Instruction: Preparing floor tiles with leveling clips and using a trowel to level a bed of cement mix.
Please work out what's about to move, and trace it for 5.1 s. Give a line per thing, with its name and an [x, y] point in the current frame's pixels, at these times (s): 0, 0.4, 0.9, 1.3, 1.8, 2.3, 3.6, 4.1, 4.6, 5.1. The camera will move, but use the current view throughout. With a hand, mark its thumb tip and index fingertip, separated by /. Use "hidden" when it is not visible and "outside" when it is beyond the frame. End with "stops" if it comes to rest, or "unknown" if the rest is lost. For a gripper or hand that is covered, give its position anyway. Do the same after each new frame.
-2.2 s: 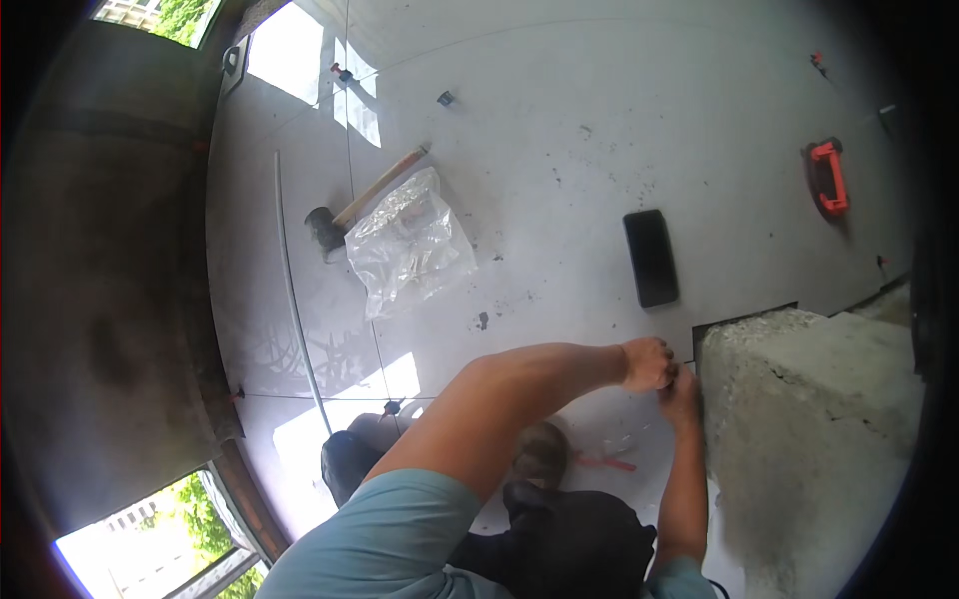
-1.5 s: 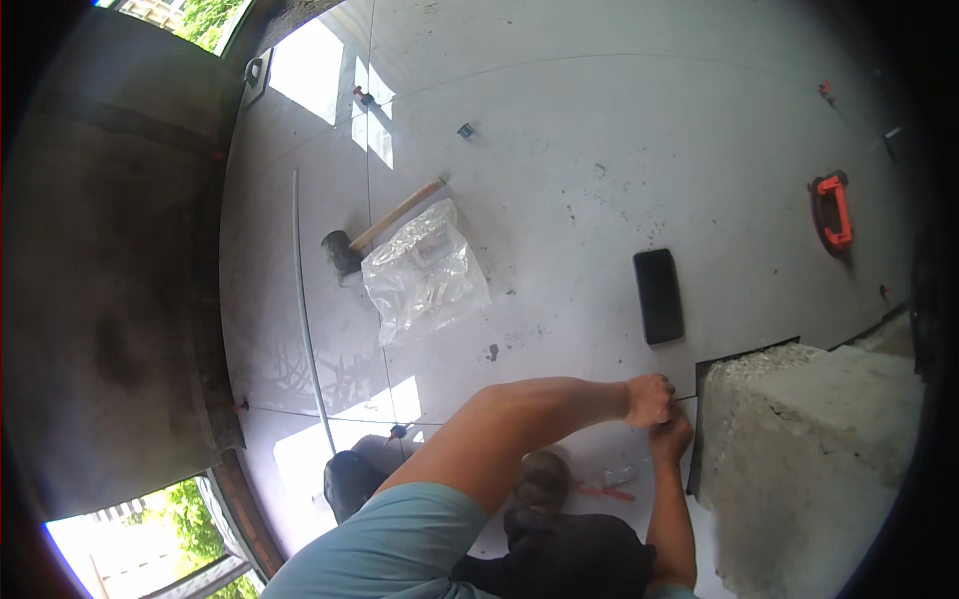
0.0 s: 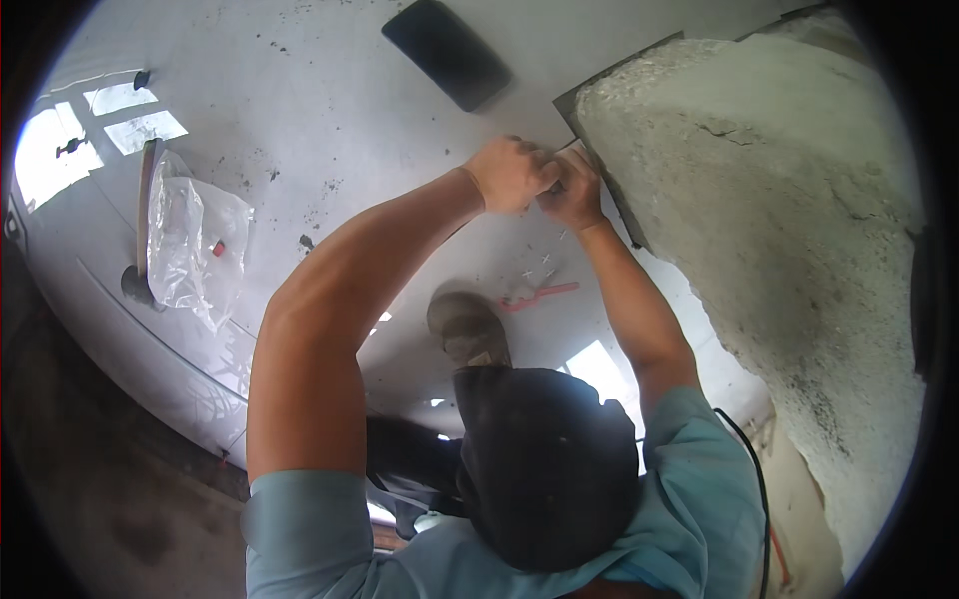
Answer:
red plastic leveler wrench: [539, 295] [539, 295] [567, 233] [553, 166] [542, 175] hidden [539, 244] [548, 286] stops
black tile leveler cap: [553, 187] [537, 177] [530, 175] [530, 175] [530, 175] [530, 175] [530, 175] [536, 169] [529, 168] [522, 167]
left hand: [530, 190]/[542, 176] [529, 190]/[538, 166] [475, 211]/[489, 170] unknown
right hand: [537, 175]/[553, 176] [550, 241]/[566, 221] [590, 244]/[590, 234] [575, 178]/[578, 173] [569, 180]/[570, 177] [556, 177]/[556, 168] [539, 242]/[553, 220] [554, 165]/[544, 159] [544, 167]/[540, 162] [526, 177]/[527, 157]

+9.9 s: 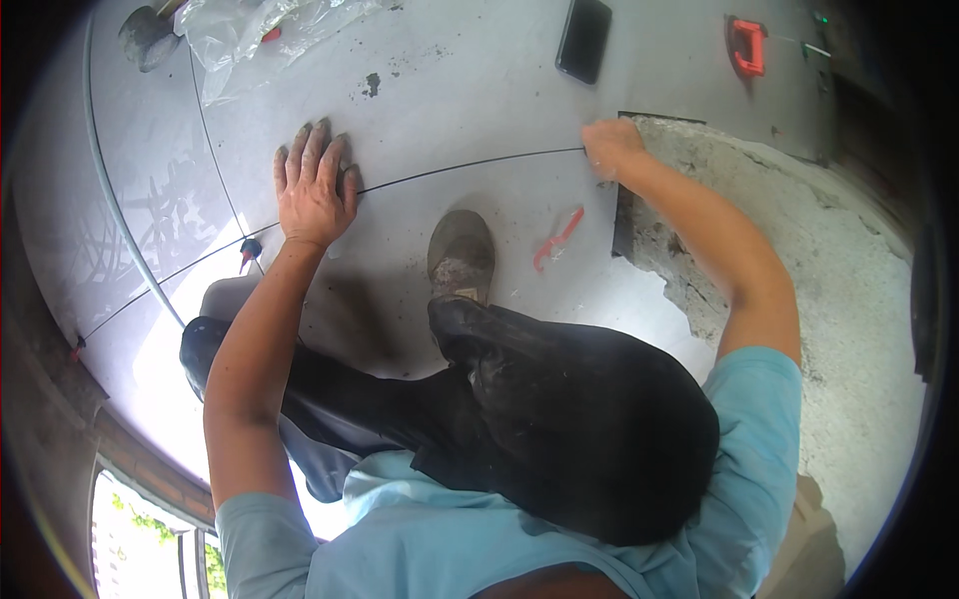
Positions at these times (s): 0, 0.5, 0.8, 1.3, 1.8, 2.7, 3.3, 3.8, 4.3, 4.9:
black tile leveler cap: hidden outside outside outside outside outside [394, 50] [398, 104] stops
red tile leveler screw: [271, 34] [271, 34] [284, 51] [307, 80] [348, 78] stops
clear plastic bag: [270, 30] [270, 30] [260, 3] outside outside outside stops
left hand: [345, 171]/[340, 133] [289, 71]/[286, 50] [271, 35]/[258, 36] [300, 98]/[292, 96] [283, 5]/outside [332, 79]/[321, 72] [364, 83]/[339, 47] [400, 122]/[400, 81] [403, 117]/[378, 76] [408, 101]/[393, 78]
right hand: [600, 149]/[598, 144] [531, 97]/[544, 74] [482, 172]/[487, 154] [441, 132]/[446, 126] [442, 158]/[443, 151] [351, 96]/[351, 80] [396, 62]/[397, 44] [420, 99]/[410, 122] [417, 113]/[407, 107] [418, 115]/[409, 113]

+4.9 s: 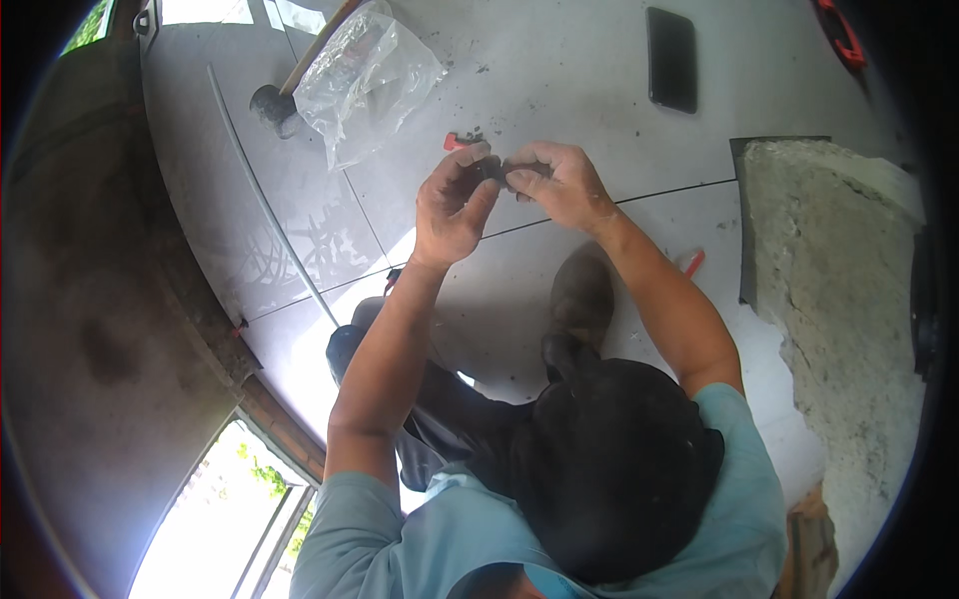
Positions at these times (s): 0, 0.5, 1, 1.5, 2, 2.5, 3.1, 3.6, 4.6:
black tile leveler cap: [489, 171] [492, 178] [489, 176] [491, 185] [503, 190] [494, 190] [484, 189] [481, 193] hidden
red tile leveler screw: hidden [511, 172] [515, 171] [511, 172] [512, 160] [490, 172] [569, 99] stops
left hand: [493, 170]/[484, 146] [482, 156]/[487, 159] [476, 152]/[488, 154] [480, 152]/[504, 164] [502, 162]/[511, 168] [489, 173]/[484, 155] [478, 165]/[490, 160] [475, 166]/[486, 163] [472, 161]/[467, 155]
right hand: [514, 177]/[508, 174] [514, 177]/[510, 168] [515, 179]/[511, 169] [514, 178]/[512, 172] [522, 158]/[517, 160] [499, 165]/[497, 170] [488, 170]/[487, 159] [502, 168]/[502, 177] [520, 169]/[515, 169]

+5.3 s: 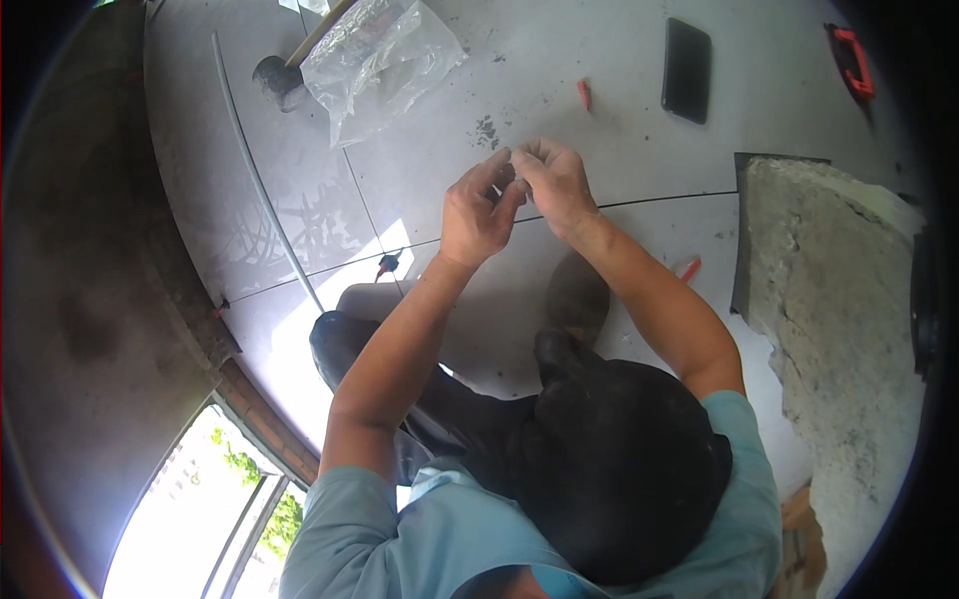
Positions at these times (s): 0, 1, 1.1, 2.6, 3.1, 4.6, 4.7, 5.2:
left hand: [521, 186]/[508, 154] [494, 192]/[499, 172] [504, 192]/[508, 170] [513, 213]/[513, 202] [523, 208]/[521, 197] [531, 207]/[532, 201] stops
right hand: [516, 153]/[512, 166] [522, 173]/[523, 166] [531, 175]/[531, 167] [532, 187]/[534, 181] [570, 167]/[547, 155] [552, 192]/[538, 186] stops

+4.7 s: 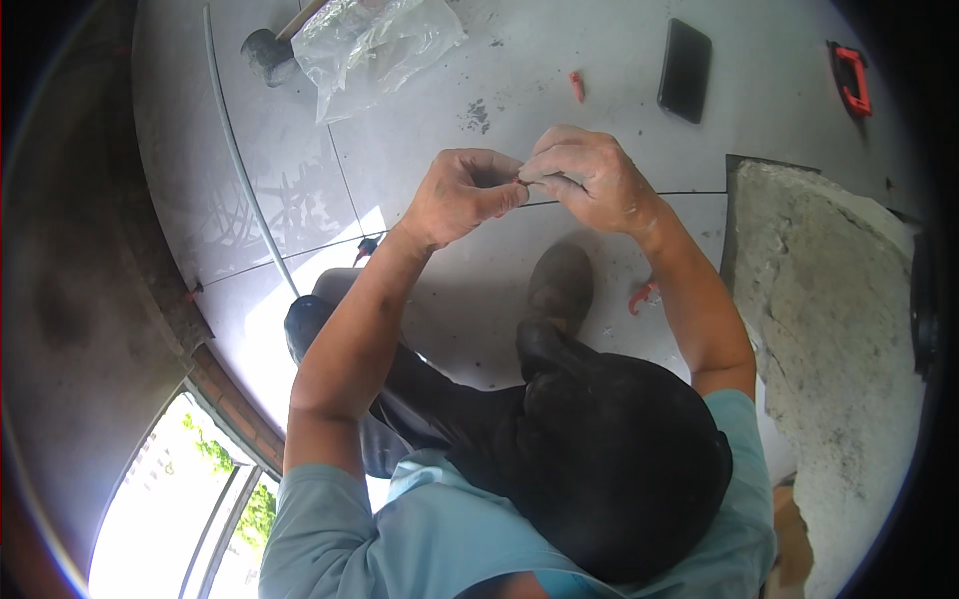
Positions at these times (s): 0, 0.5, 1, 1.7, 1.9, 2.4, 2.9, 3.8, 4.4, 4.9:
black tile leveler cap: hidden hidden hidden hidden hidden hidden hidden [486, 174] [503, 195] hidden
red tile leveler screw: [520, 181] [521, 180] [522, 157] [535, 153] [536, 153] [536, 156] [538, 160] [505, 161] [512, 162] [519, 163]
left hand: [523, 194]/[522, 187] [527, 195]/[523, 186] [525, 174]/[527, 159] [543, 172]/[537, 152] [546, 172]/[537, 153] [541, 175]/[535, 151] [542, 177]/[540, 156] [485, 148]/[492, 136] [510, 168]/[527, 156] [519, 175]/[526, 160]
right hand: [545, 181]/[532, 171] [545, 180]/[537, 171] [549, 165]/[548, 155] [545, 160]/[554, 153] [546, 161]/[553, 152] [546, 160]/[547, 151] [551, 160]/[546, 154] [527, 192]/[536, 182] [520, 178]/[520, 151] [531, 175]/[527, 162]

